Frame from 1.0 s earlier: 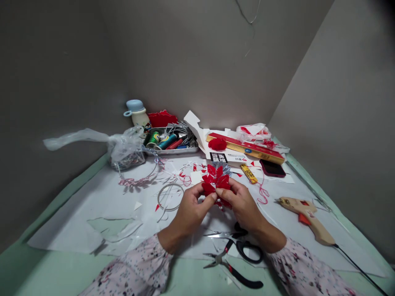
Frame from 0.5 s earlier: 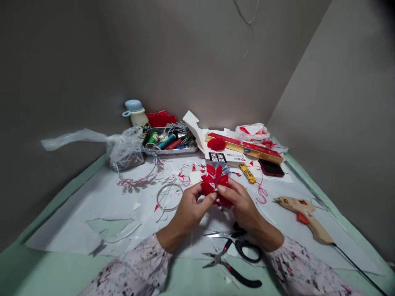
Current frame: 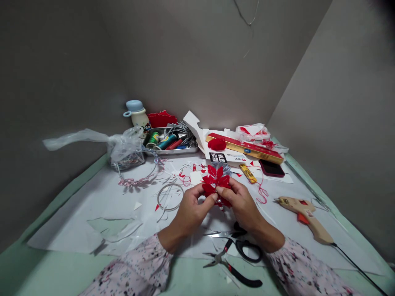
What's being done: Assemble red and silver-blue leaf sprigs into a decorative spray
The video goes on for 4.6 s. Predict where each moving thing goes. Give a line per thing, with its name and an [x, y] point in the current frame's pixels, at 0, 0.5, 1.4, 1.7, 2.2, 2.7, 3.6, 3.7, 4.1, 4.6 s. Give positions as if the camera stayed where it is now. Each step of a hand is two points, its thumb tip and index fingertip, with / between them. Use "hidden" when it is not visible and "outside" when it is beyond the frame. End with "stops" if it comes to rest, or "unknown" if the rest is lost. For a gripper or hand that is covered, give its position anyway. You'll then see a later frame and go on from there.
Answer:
left hand: [218, 194]/[220, 193] [218, 195]/[220, 193] [220, 194]/[223, 186] [221, 194]/[222, 189] [218, 196]/[220, 191] [220, 194]/[224, 187] [213, 183]/[211, 189] [214, 184]/[213, 191] [215, 189]/[215, 190] [217, 187]/[217, 189]
right hand: [217, 187]/[213, 185] [217, 187]/[212, 186] [221, 183]/[216, 182] [220, 184]/[215, 181] [219, 185]/[215, 184] [223, 182]/[219, 183] [218, 193]/[216, 191] [222, 187]/[220, 189] stops

